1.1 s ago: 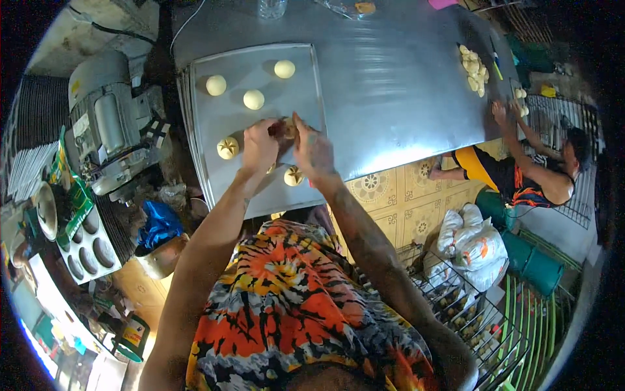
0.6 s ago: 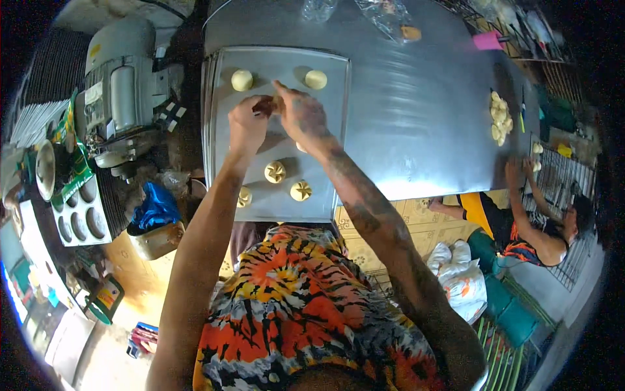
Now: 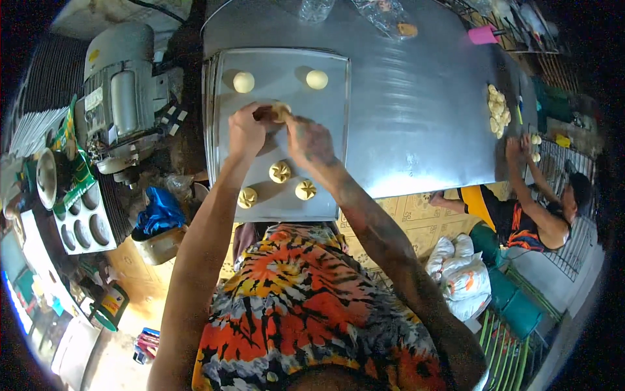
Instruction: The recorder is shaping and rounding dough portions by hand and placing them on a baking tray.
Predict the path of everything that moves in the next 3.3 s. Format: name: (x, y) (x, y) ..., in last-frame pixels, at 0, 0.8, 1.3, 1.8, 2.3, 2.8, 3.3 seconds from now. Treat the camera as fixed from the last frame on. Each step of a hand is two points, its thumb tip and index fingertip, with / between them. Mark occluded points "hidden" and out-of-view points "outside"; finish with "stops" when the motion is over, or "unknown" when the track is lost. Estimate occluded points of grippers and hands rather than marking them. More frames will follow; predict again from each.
small red-handled knife: hidden (274, 114) (269, 104) (263, 112) (334, 120) (334, 106) (328, 119)
round dough ball: (244, 82) (247, 82) (250, 88) (248, 93) stops
round dough ball: (316, 79) (316, 79) (316, 79) (316, 79) (316, 79) (322, 83) (321, 91)
left hand: (266, 121)/(270, 109) (242, 100)/(243, 90) (239, 94)/(242, 81) (244, 103)/(244, 91) (279, 93)/(279, 80) (307, 88)/(313, 74) (308, 94)/(311, 84)
right hand: (293, 135)/(285, 114) (265, 101)/(259, 80) (265, 99)/(256, 78) (260, 107)/(254, 81) (328, 107)/(326, 86) stops

